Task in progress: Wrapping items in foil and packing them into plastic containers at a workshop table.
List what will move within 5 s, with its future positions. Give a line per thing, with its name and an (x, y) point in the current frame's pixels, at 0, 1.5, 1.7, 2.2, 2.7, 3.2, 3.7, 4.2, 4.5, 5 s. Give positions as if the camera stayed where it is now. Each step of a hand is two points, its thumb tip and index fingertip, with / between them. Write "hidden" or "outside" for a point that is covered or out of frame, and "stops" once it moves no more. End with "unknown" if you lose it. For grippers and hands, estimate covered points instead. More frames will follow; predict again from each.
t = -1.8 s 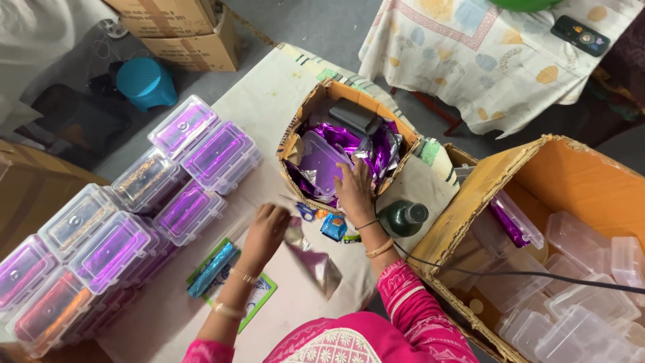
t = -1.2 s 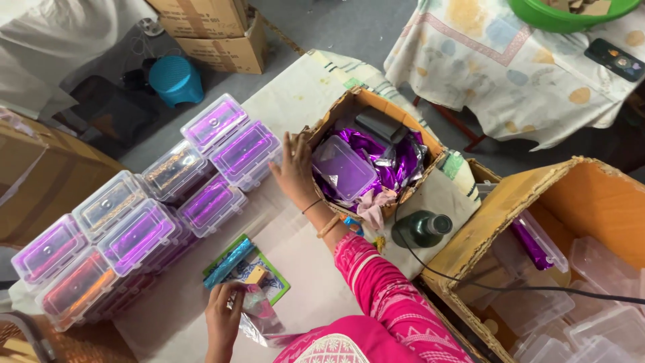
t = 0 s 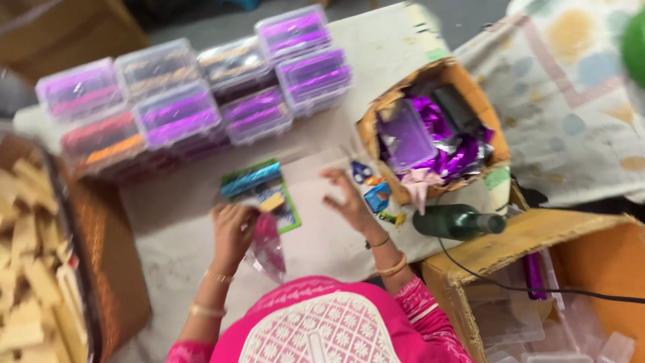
purple and silver foil sheet: (266, 247) (256, 236) stops
light wooden block: (272, 203) (280, 209) (308, 205) (252, 229) (256, 224) stops
left hand: (256, 216)/(255, 214) (227, 219)/(230, 216) (231, 214)/(233, 210) (231, 215)/(233, 199) (218, 203)/(221, 194) (232, 237)/(232, 225) (237, 234)/(235, 223) (238, 236)/(234, 219) stops
right hand: (322, 200)/(325, 175) (294, 215)/(283, 203) (318, 218)/(318, 203) (264, 243)/(263, 224) (275, 225)/(265, 209) (277, 224)/(267, 208) (272, 220)/(267, 207) (275, 225)/(268, 209) stops

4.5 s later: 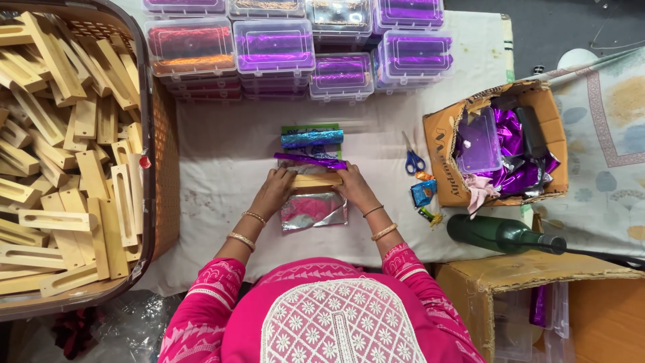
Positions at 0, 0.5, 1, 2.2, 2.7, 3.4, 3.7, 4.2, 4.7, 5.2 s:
purple and silver foil sheet: (312, 194) (313, 193) (314, 189) (316, 175) (317, 171) (317, 174) (318, 173) (317, 176) stops
left hand: (295, 190)/(296, 172) (295, 190)/(297, 172) (301, 215)/(307, 200) (307, 175)/(302, 172) (299, 179)/(306, 169) (307, 191)/(310, 184) (306, 189)/(312, 179) (311, 192)/(314, 181) (313, 195)/(315, 181) (312, 193)/(307, 181)
right hand: (333, 188)/(333, 170) (332, 187)/(331, 168) (333, 187)/(330, 168) (331, 196)/(332, 176) (337, 175)/(338, 169) (339, 174)/(342, 169) (350, 172)/(357, 169) (335, 194)/(341, 178) (337, 196)/(337, 179) (339, 193)/(344, 178)

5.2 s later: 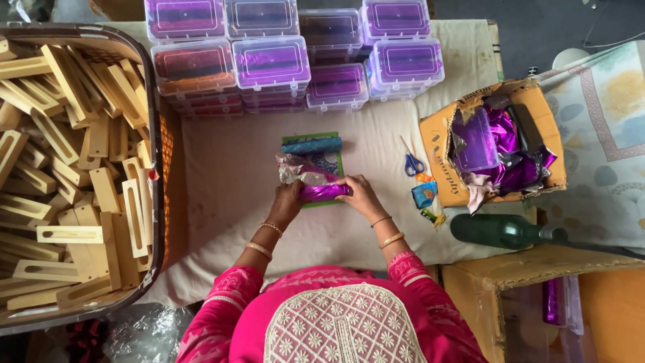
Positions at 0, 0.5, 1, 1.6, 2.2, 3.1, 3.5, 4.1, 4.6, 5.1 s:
purple and silver foil sheet: (314, 185) (314, 175) (315, 172) (316, 174) (315, 175) (315, 177) (316, 175) (322, 170) stops
left hand: (309, 200)/(304, 188) (308, 193)/(301, 183) (305, 183)/(297, 181) (307, 184)/(295, 185) (302, 195)/(295, 185) (302, 198)/(292, 188) (302, 192)/(296, 183) (300, 178)/(299, 171) (303, 176)/(281, 152) (302, 177)/(286, 158)
right hand: (336, 198)/(340, 183) (336, 190)/(338, 178) (333, 183)/(337, 174) (336, 187)/(340, 172) (336, 190)/(336, 175) (337, 191)/(340, 176) (337, 188)/(340, 174) (340, 177)/(341, 165) (338, 174)/(351, 141) (339, 175)/(347, 156)

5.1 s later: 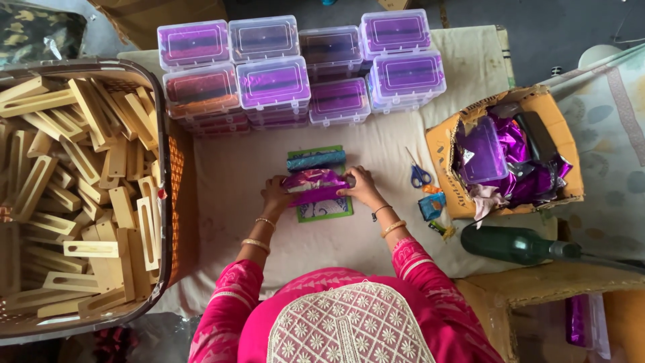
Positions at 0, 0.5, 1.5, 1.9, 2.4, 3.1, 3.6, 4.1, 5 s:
purple and silver foil sheet: (316, 188) (321, 190) (324, 194) (323, 192) (324, 191) (325, 175) (320, 180) stops
left hand: (300, 196)/(286, 177) (292, 192)/(290, 190) (301, 207)/(309, 198) (297, 204)/(304, 195) (292, 203)/(303, 187) (299, 176)/(301, 172) (294, 188)/(286, 180) (288, 250)/(286, 232) (282, 245)/(282, 228)
right hand: (337, 194)/(345, 175) (338, 194)/(339, 170) (340, 197)/(342, 190) (340, 197)/(341, 189) (339, 188)/(340, 180) (341, 172)/(352, 160) (358, 175)/(367, 170) (376, 243)/(376, 229) (382, 246)/(387, 237)

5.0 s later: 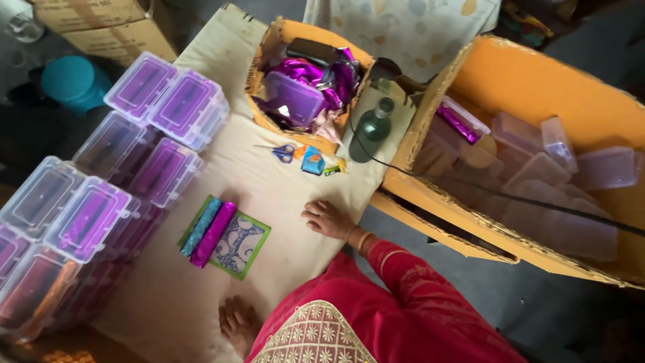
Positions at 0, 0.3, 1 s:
left hand: (251, 306)/(236, 296) (249, 304)/(234, 294) (241, 313)/(230, 308)
right hand: (307, 225)/(303, 216) (327, 236)/(332, 232) (454, 145)/(454, 135)

